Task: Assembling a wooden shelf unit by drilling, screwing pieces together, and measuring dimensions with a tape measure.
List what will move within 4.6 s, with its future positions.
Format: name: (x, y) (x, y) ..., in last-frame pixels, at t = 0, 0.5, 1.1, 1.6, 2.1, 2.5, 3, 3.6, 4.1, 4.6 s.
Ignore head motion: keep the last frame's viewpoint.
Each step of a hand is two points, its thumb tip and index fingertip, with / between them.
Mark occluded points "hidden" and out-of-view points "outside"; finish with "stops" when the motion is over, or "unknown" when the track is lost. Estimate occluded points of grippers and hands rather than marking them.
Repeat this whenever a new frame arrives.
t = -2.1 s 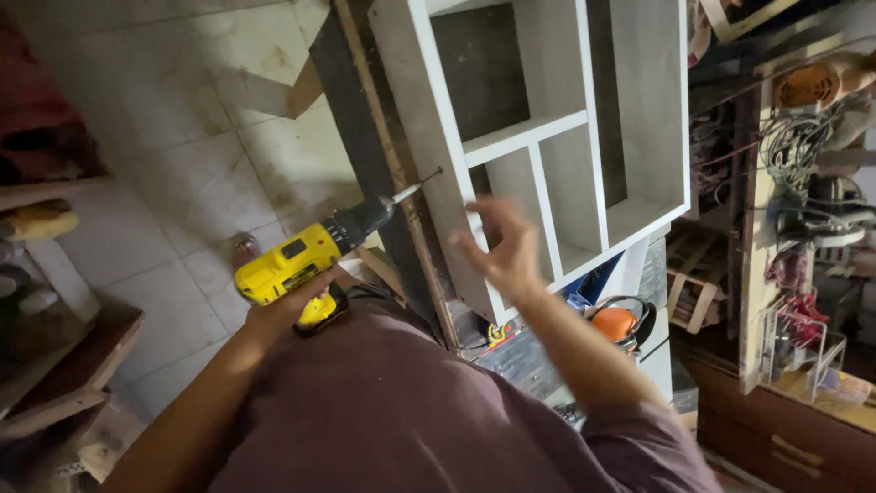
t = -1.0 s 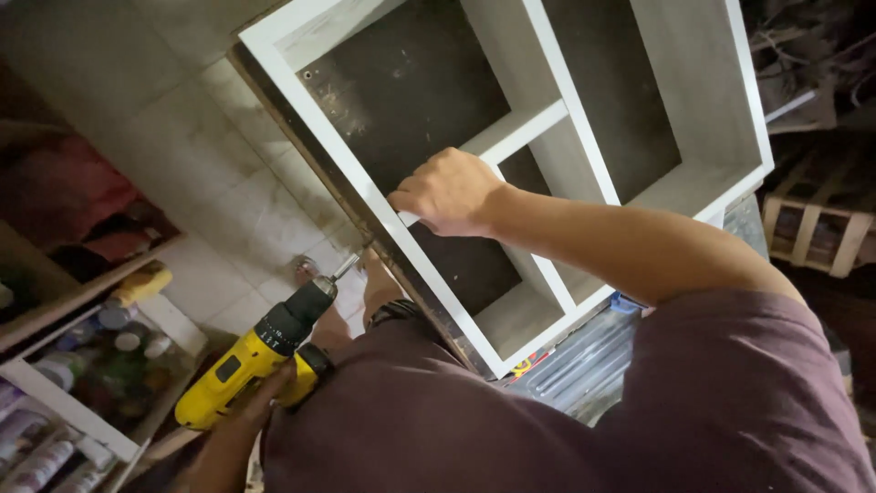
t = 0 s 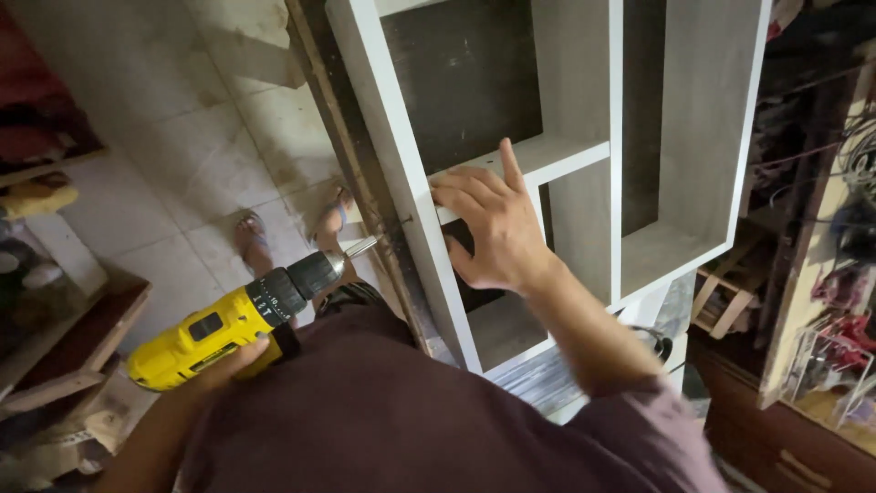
yellow cordless drill: (226, 325) (218, 322) (237, 316) (243, 314) (252, 314) (256, 310) (247, 304) (246, 302) (250, 299) (253, 294)
left hand: (260, 330)/(249, 312) (235, 320)/(238, 300) (272, 341)/(271, 327) (282, 346)/(276, 365) (286, 319)/(277, 349) (288, 317)/(278, 344) (275, 325)/(271, 322) (284, 332)/(283, 325) (288, 316)/(283, 334) (274, 330)/(293, 319)
right hand: (452, 236)/(434, 201) (422, 230)/(448, 213) (414, 234)/(453, 219) (413, 235)/(448, 216) (412, 229)/(447, 215) (412, 232)/(449, 216) (445, 253)/(446, 195) (469, 196)/(457, 210) (464, 197)/(450, 205) (464, 200)/(452, 206)

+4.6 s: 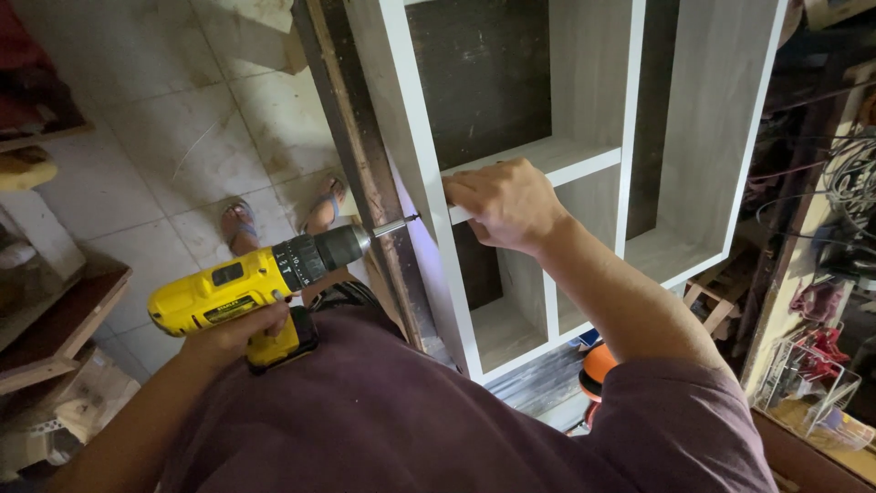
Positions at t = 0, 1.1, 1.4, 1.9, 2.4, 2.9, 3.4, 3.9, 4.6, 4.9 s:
yellow cordless drill: (246, 285) (257, 282) (263, 281) (263, 278) (102, 282) outside outside outside outside outside
left hand: (268, 323)/(287, 312) (287, 299)/(275, 329) (301, 294)/(285, 329) (309, 301)/(286, 344) (147, 312)/(154, 338) outside outside outside outside outside
right hand: (469, 195)/(457, 201) (477, 199)/(465, 205) (475, 195)/(465, 205) (464, 195)/(468, 204) (502, 197)/(504, 173) (485, 216)/(461, 200) (390, 150)/(428, 127) (347, 34)/(379, 17) outside outside

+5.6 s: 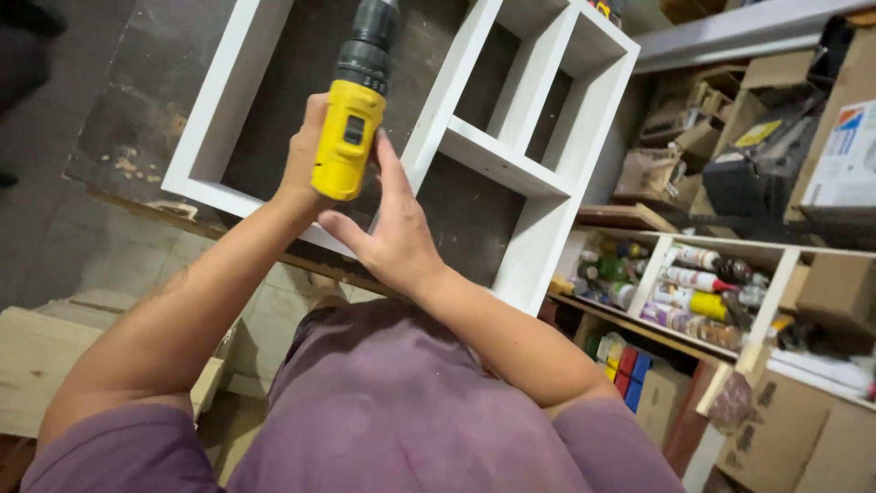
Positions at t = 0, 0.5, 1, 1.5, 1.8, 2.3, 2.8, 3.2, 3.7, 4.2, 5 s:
yellow cordless drill: (355, 116) (364, 123) (346, 124) (319, 136) stops
left hand: (373, 146)/(342, 108) (367, 174)/(353, 111) (332, 165)/(336, 118) (353, 274)/(329, 227) (364, 276)/(354, 248) (349, 282)/(342, 256) (342, 281)/(339, 258) (351, 273)/(348, 256) (350, 277)/(347, 257) (388, 283)/(357, 259) (337, 258)/(324, 230)
right hand: (329, 215)/(380, 137) (318, 184)/(382, 130) (400, 266)/(397, 252) (522, 282)/(572, 249) (519, 288)/(577, 243) (531, 273)/(571, 242) (530, 273)/(571, 243) (532, 271)/(572, 242) (532, 271)/(571, 244) (542, 303)/(543, 274) (616, 220)/(615, 202)

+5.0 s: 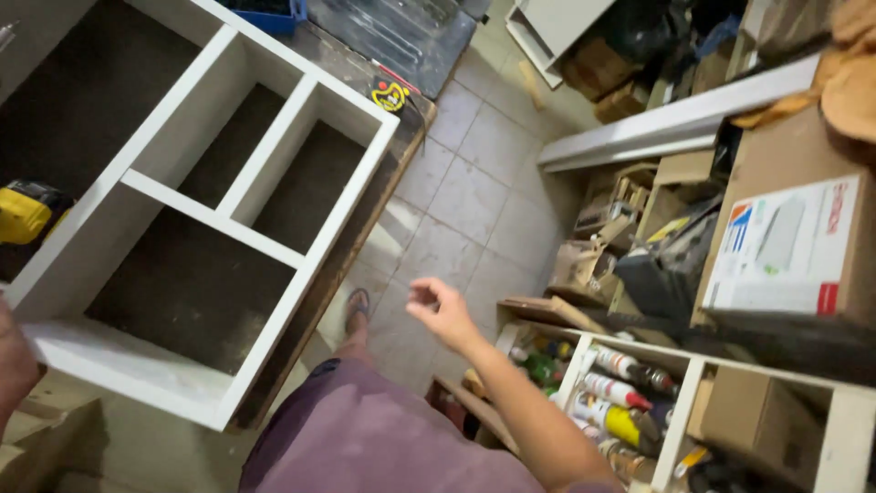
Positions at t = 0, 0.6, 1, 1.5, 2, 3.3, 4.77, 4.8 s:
black and yellow tape measure: (390, 96) (383, 97) (427, 81) (475, 74) (470, 93) (340, 346) (325, 299) (324, 299)
red pencil: (398, 79) (398, 79) (398, 79) (405, 99) (416, 85) (53, 225) (60, 170) (55, 176)
left hand: (49, 325)/(28, 291) (279, 159)/(275, 157) (386, 79)/(385, 82) (391, 90)/(387, 104) (398, 100)/(397, 111) (125, 241)/(104, 243) (80, 197)/(64, 151) (77, 201)/(59, 148)
right hand: (408, 307)/(410, 286) (388, 142)/(384, 89) (410, 126)/(417, 88) (490, 105)/(457, 108) (495, 128)/(458, 119) (342, 339)/(342, 320) (319, 285)/(314, 295) (319, 285)/(313, 295)

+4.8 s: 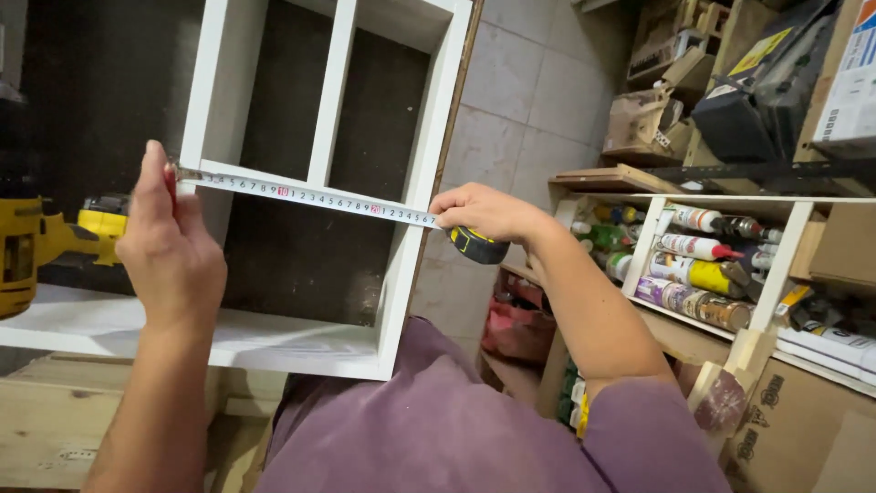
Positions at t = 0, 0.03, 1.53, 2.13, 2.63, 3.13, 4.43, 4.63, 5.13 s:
red pencil: (172, 178) (173, 188) (146, 196) (386, 222) (389, 218) (390, 220) (387, 225) (386, 225) (387, 218)
left hand: (186, 195)/(151, 150) (186, 201)/(148, 150) (179, 165)/(176, 162) (411, 228)/(413, 225) (411, 220)/(415, 216) (411, 221)/(414, 216) (411, 230)/(414, 227) (411, 229)/(413, 227) (408, 220)/(411, 217)

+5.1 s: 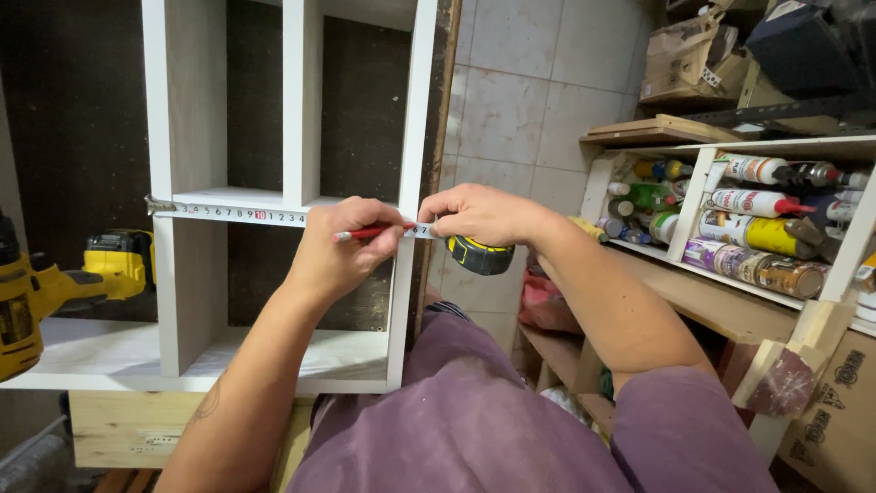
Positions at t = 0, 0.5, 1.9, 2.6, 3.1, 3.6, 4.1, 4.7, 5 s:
black and yellow tape measure: (480, 253) (480, 252) (483, 251) (444, 402) (446, 411) (455, 408) stops
red pencil: (372, 231) (373, 230) (377, 230) (110, 423) (138, 381) (146, 375) (163, 360) (143, 372) (138, 362)
left hand: (398, 229)/(400, 225) (399, 229)/(402, 224) (401, 230)/(403, 220) (156, 387)/(136, 387) (176, 359)/(165, 361) (193, 364)/(168, 355) (193, 365)/(170, 353) (169, 364)/(173, 362) (178, 350)/(167, 346)
right hand: (432, 231)/(420, 239) (431, 231)/(423, 239) (438, 230)/(435, 237) (416, 364)/(417, 372) (420, 373)/(421, 382) (417, 385)/(419, 393) (412, 387)/(419, 397) (419, 382)/(424, 392) (419, 380)/(426, 390)

